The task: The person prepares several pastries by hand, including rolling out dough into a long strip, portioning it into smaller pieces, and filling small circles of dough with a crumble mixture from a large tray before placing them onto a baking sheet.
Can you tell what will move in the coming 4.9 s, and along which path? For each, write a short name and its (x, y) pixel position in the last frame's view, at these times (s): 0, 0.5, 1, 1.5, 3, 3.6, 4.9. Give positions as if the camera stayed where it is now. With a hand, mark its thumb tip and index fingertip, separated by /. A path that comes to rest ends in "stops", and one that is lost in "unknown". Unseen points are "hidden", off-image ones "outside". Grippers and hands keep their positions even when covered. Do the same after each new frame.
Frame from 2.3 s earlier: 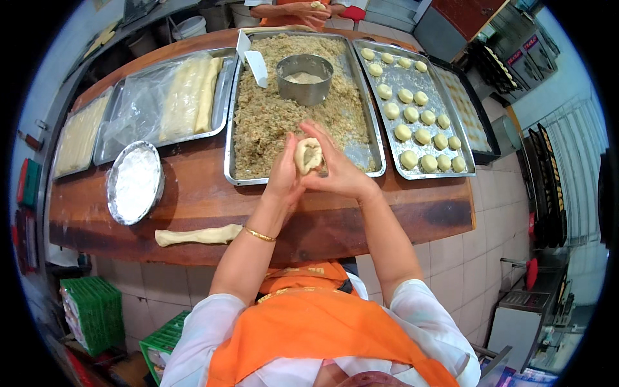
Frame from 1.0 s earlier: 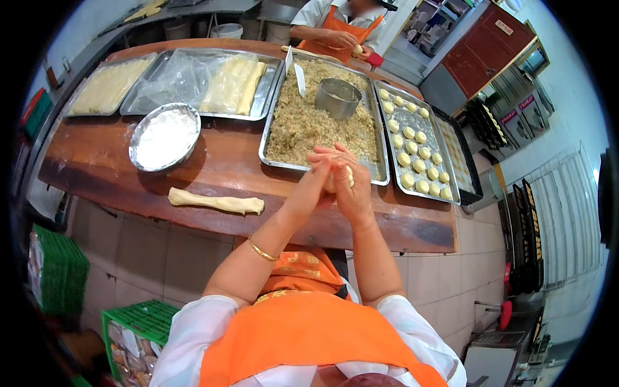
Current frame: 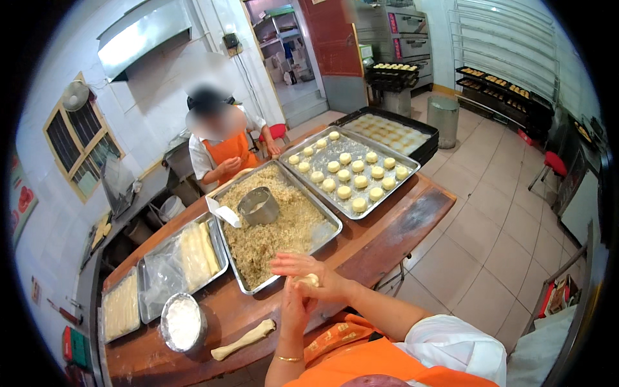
round filled pastry: (307, 282) (298, 283) (296, 291) (299, 300) (284, 290) (272, 295) (278, 302)
left hand: (288, 282)/(301, 269) (281, 286)/(297, 275) (284, 305)/(292, 276) (292, 301)/(298, 280) (268, 286)/(288, 275) (257, 293)/(273, 281) (298, 305)/(289, 287)
right hand: (293, 279)/(280, 278) (288, 276)/(270, 285) (297, 286)/(271, 294) (302, 283)/(269, 291) (280, 283)/(291, 276) (290, 286)/(286, 280) (293, 302)/(287, 298)

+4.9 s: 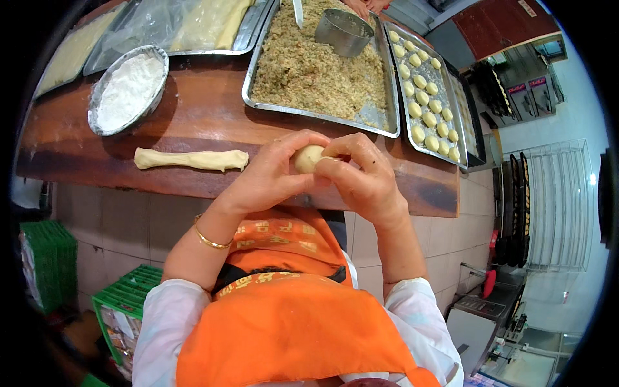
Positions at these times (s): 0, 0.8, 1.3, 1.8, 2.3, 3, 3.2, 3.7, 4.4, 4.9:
round filled pastry: (310, 160) hidden hidden (289, 164) (285, 165) (337, 154) (349, 157) (428, 115) (442, 93) (447, 96)
left hand: (323, 182)/(330, 148) (329, 152)/(329, 129) (314, 154)/(321, 128) (288, 119)/(295, 118) (289, 176)/(286, 149) (333, 145)/(342, 147) (350, 153)/(352, 150) (322, 129)/(322, 125) (319, 104)/(318, 109) (326, 123)/(329, 122)
right hand: (325, 175)/(331, 168) (361, 176)/(361, 164) (357, 175)/(356, 166) (512, 194)/(515, 185) (322, 239)/(329, 237) (376, 230)/(390, 211) (364, 193)/(389, 158) (418, 117)/(430, 106) (446, 101)/(450, 88) (388, 184)/(391, 174)

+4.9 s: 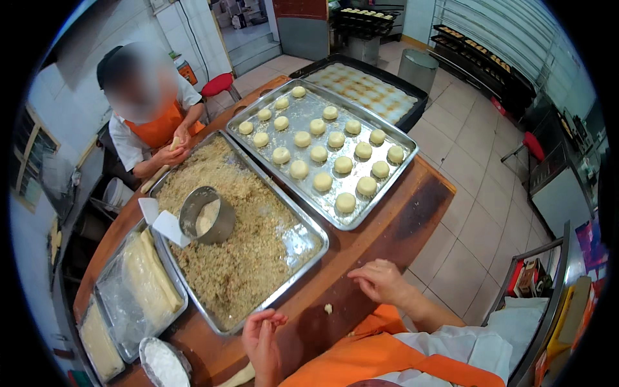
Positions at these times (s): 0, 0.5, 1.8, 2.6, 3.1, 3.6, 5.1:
long dough strip: (239, 377) (239, 377) (239, 377) (231, 377) (259, 353) (270, 358) (249, 358)
left hand: (266, 322)/(269, 313) (243, 374)/(244, 367) (206, 362)/(192, 355) (220, 386)/(210, 378) (243, 365)/(228, 352) (268, 364)/(246, 352) (278, 339)/(276, 336)
right hand: (361, 278)/(354, 275) (347, 280)/(340, 277) (291, 141)/(284, 130) (257, 361)/(245, 359) (289, 339)/(272, 335) (291, 359)/(266, 350) (289, 341)/(283, 332)

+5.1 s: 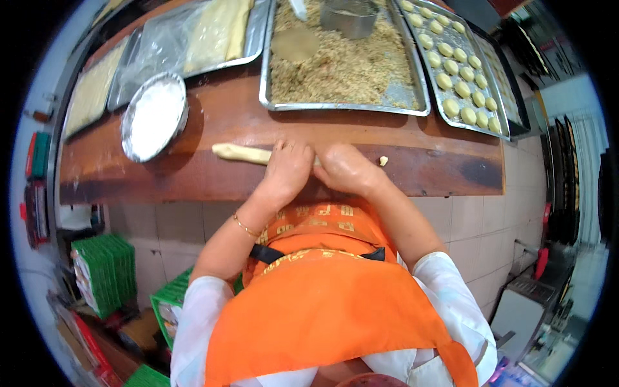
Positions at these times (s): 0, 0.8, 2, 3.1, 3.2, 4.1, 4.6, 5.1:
round dough wrapper: hidden (399, 148) hidden (350, 180) (348, 176) (338, 168) (346, 154) (356, 169)
left hand: (303, 159)/(304, 154) (375, 168)/(383, 154) (371, 157)/(377, 130) (383, 157)/(384, 135) (381, 153)/(379, 136) (406, 287)/(418, 269) (358, 181)/(364, 160) (356, 171)/(352, 163)
right hand: (316, 166)/(316, 155) (404, 149)/(401, 140) (403, 153)/(400, 149) (364, 78)/(365, 68) (374, 75)/(375, 61) (406, 83)/(403, 74) (373, 91)/(378, 76) (349, 79)/(356, 71)

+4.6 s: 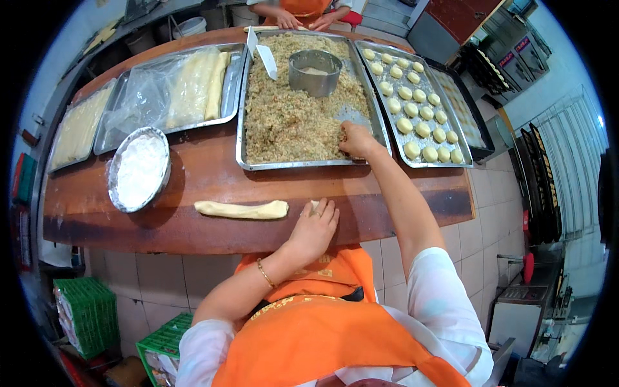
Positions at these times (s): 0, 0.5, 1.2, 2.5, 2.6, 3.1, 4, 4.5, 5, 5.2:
round dough wrapper: (317, 207) (327, 220) (310, 201) (311, 207) (307, 207) (303, 207) (313, 123) (317, 119) (314, 121) (307, 129)
left hand: (331, 231)/(334, 211) (328, 222)/(323, 215) (314, 190)/(320, 187) (312, 197)/(319, 195) (309, 198)/(316, 195) (310, 198)/(313, 193) (307, 114)/(317, 113) (321, 113)/(325, 112) (306, 99)/(328, 103) (295, 108)/(316, 106)
right hand: (341, 144)/(345, 129) (318, 135)/(324, 126) (350, 97)/(341, 112) (364, 108)/(350, 109) (359, 108)/(344, 116) (361, 109)/(347, 107) (328, 126)/(330, 104) (329, 128)/(333, 114) (324, 122)/(326, 111) (331, 124)/(331, 110)

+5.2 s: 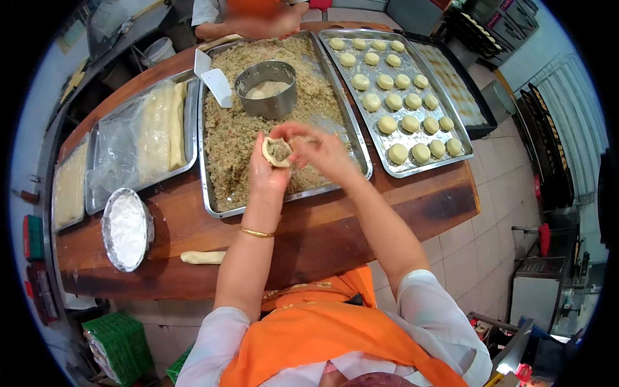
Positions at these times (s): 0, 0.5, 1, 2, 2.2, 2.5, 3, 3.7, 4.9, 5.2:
round dough wrapper: (277, 151) (290, 157) (285, 155) (290, 155) (291, 156) (291, 151) (296, 153) (292, 154) stops
left hand: (257, 133)/(279, 126) (269, 139)/(281, 141) (273, 136)/(290, 137) (272, 132)/(285, 137) (272, 134)/(285, 141) (277, 131)/(289, 133) (279, 133)/(292, 132) (280, 133)/(286, 146) (282, 132)/(295, 133) (275, 132)/(293, 133)
right hand: (295, 148)/(293, 132) (321, 139)/(316, 130) (292, 160)/(289, 151) (283, 150)/(286, 125) (280, 156)/(280, 135) (293, 131)/(290, 119) (290, 154)/(295, 121) (289, 157)/(285, 136) (294, 152)/(288, 126) (292, 173)/(285, 130)

